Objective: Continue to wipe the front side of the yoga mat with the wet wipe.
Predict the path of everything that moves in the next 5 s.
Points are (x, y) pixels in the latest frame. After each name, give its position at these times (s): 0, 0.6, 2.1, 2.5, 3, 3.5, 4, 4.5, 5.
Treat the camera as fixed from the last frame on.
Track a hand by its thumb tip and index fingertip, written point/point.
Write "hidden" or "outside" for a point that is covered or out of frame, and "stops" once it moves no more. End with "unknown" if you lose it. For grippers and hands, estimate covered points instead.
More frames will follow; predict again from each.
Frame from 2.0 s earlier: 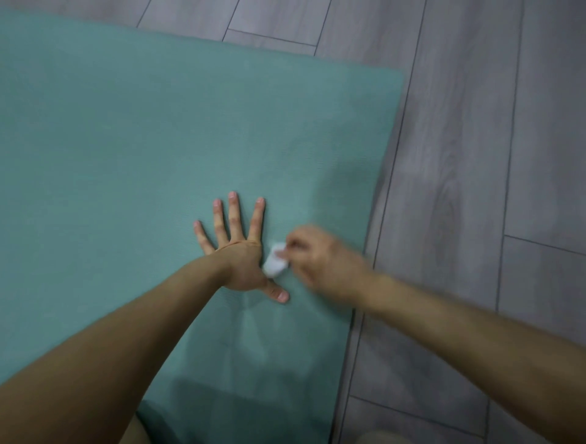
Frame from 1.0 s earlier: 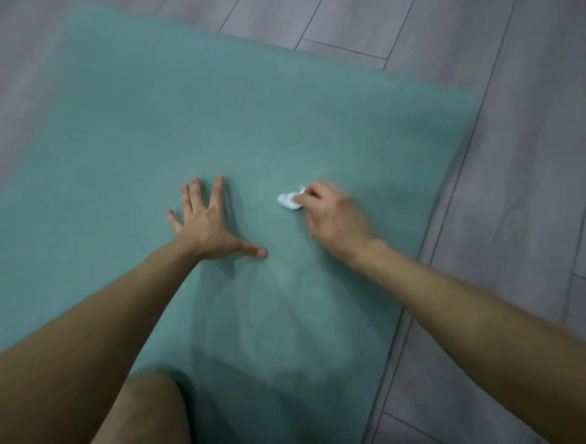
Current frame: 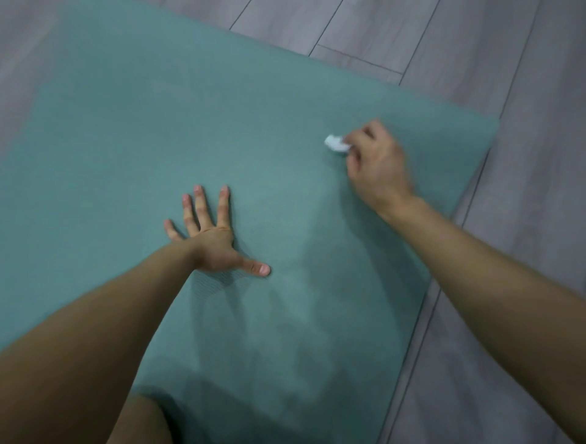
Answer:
crumpled white wet wipe: (337, 144) (321, 170) (288, 140) (321, 119) (289, 111) (261, 122) (212, 131) (183, 133) (166, 142)
left hand: (276, 272)/(226, 187) (275, 273)/(227, 188) (261, 243)/(228, 187) (190, 198)/(189, 168) (187, 197)/(186, 166) (185, 195)/(182, 166) stops
right hand: (353, 150)/(350, 148) (331, 172)/(334, 175) (290, 138)/(303, 145) (327, 117)/(328, 119) (295, 119)/(296, 118) (267, 132)/(266, 126) (218, 138)/(213, 133) (187, 142)/(182, 141) (173, 146)/(171, 149)

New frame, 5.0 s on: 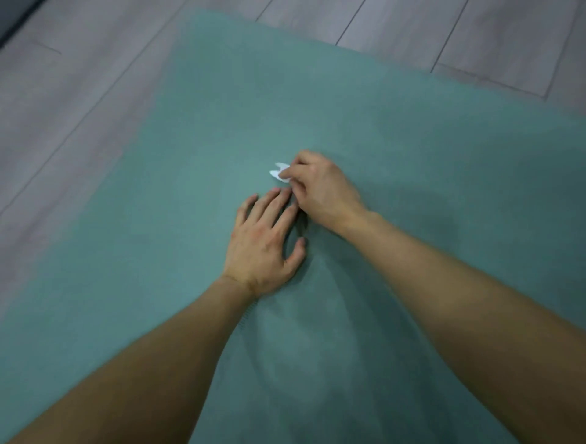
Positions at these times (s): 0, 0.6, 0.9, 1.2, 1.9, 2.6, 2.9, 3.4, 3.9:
crumpled white wet wipe: (281, 172) (321, 128) (241, 145) (258, 124) (314, 81) (199, 100) (226, 41) (213, 25) (209, 19)
left hand: (302, 235)/(294, 200) (217, 176)/(205, 151) (218, 180)/(204, 154) (219, 183)/(206, 155) (165, 163)/(149, 147) (167, 170)/(152, 151) stops
right hand: (291, 178)/(283, 180) (337, 126)/(331, 124) (248, 144)/(249, 150) (263, 134)/(259, 127) (320, 79)/(318, 77) (206, 106)/(205, 105) (235, 32)/(236, 33) (229, 32)/(227, 25) (224, 20)/(222, 13)

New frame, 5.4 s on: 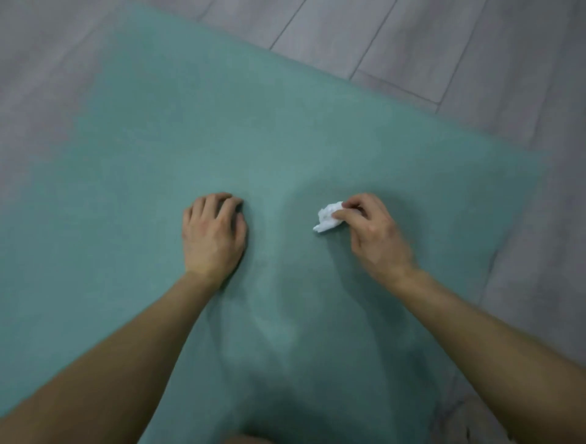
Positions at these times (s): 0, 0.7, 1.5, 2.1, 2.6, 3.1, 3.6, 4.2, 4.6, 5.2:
crumpled white wet wipe: (329, 217) (412, 210) (483, 167) (442, 237) (457, 213) (539, 181) (456, 175) (447, 189) (422, 185) (433, 156)
left hand: (239, 215)/(237, 204) (389, 274)/(351, 192) (451, 271)/(381, 183) (453, 271)/(383, 183) (454, 271)/(384, 182) (454, 272)/(383, 182) (451, 272)/(382, 182) (452, 270)/(381, 182) (449, 271)/(380, 183) (447, 271)/(380, 183)
right hand: (357, 220)/(341, 216) (423, 222)/(419, 216) (492, 177)/(480, 172) (456, 233)/(450, 232) (466, 213)/(459, 216) (559, 187)/(543, 176) (475, 176)/(467, 174) (460, 199)/(442, 189) (428, 208)/(416, 186) (445, 163)/(435, 157)

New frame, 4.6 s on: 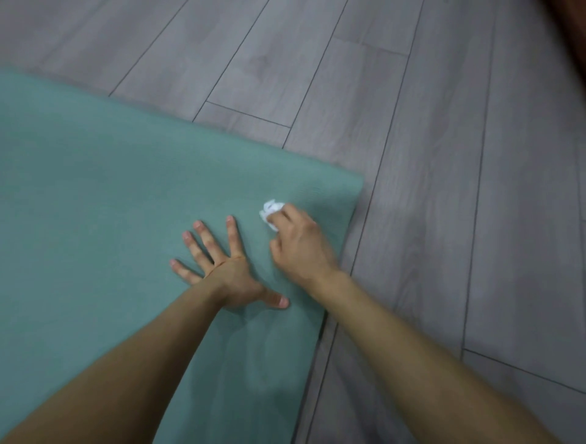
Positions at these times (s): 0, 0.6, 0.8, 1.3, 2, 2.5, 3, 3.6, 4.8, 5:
crumpled white wet wipe: (272, 213) (273, 183) (274, 167) (240, 204) (185, 213) (213, 156) (266, 169) (231, 149) (259, 142) (212, 162)
left hand: (297, 307)/(227, 217) (296, 306)/(226, 217) (295, 306)/(227, 217) (279, 300)/(222, 216) (218, 281)/(173, 198) stops
right hand: (280, 238)/(267, 215) (286, 189)/(276, 183) (279, 182)/(273, 179) (250, 207)/(243, 202) (196, 222)/(193, 222) (234, 157)/(224, 152) (271, 194)/(262, 177) (243, 160)/(236, 144) (272, 154)/(264, 146) (221, 160)/(221, 162)

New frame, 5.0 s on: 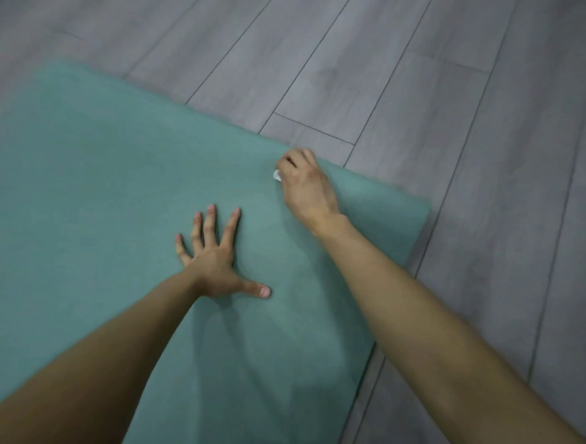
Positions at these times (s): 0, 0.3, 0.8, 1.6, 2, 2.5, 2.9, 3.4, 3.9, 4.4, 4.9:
crumpled white wet wipe: (277, 175) (286, 177) (292, 167) (236, 125) (309, 156) (274, 145) (173, 108) (145, 98) (228, 117) (223, 123) (160, 124)
left hand: (274, 293)/(236, 207) (273, 294)/(235, 208) (223, 214)/(222, 196) (202, 198)/(207, 178) (203, 199)/(207, 179) (193, 195)/(195, 180) (146, 178)/(88, 147) (140, 193)/(95, 149) stops
right hand: (286, 174)/(286, 176) (292, 183)/(289, 184) (303, 177)/(301, 173) (235, 135)/(240, 125) (308, 161)/(312, 154) (278, 147)/(282, 145) (182, 120)/(179, 112) (146, 107)/(146, 103) (224, 124)/(228, 127) (224, 124)/(230, 124) (166, 129)/(170, 121)

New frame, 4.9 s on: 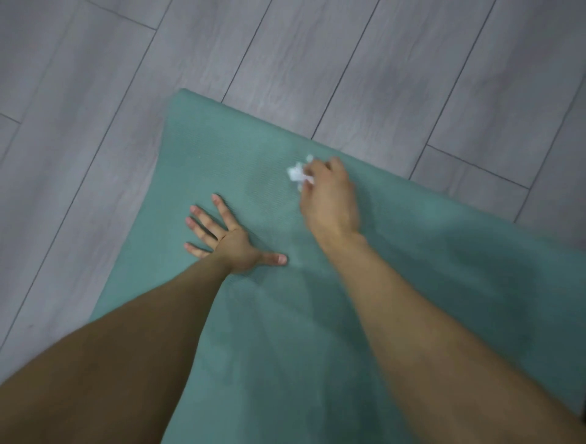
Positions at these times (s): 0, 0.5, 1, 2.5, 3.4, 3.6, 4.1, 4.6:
crumpled white wet wipe: (300, 173) (262, 173) (280, 179) hidden (229, 166) (165, 149) (204, 148) (281, 251)
left hand: (296, 262)/(217, 197) (255, 248)/(178, 188) (248, 256)/(176, 190) stops
right hand: (310, 181)/(309, 167) (266, 177)/(269, 175) (283, 188)/(283, 186) (196, 90)/(189, 89) (243, 177)/(233, 168) (167, 151)/(169, 152) (217, 146)/(216, 149) (293, 257)/(285, 253)

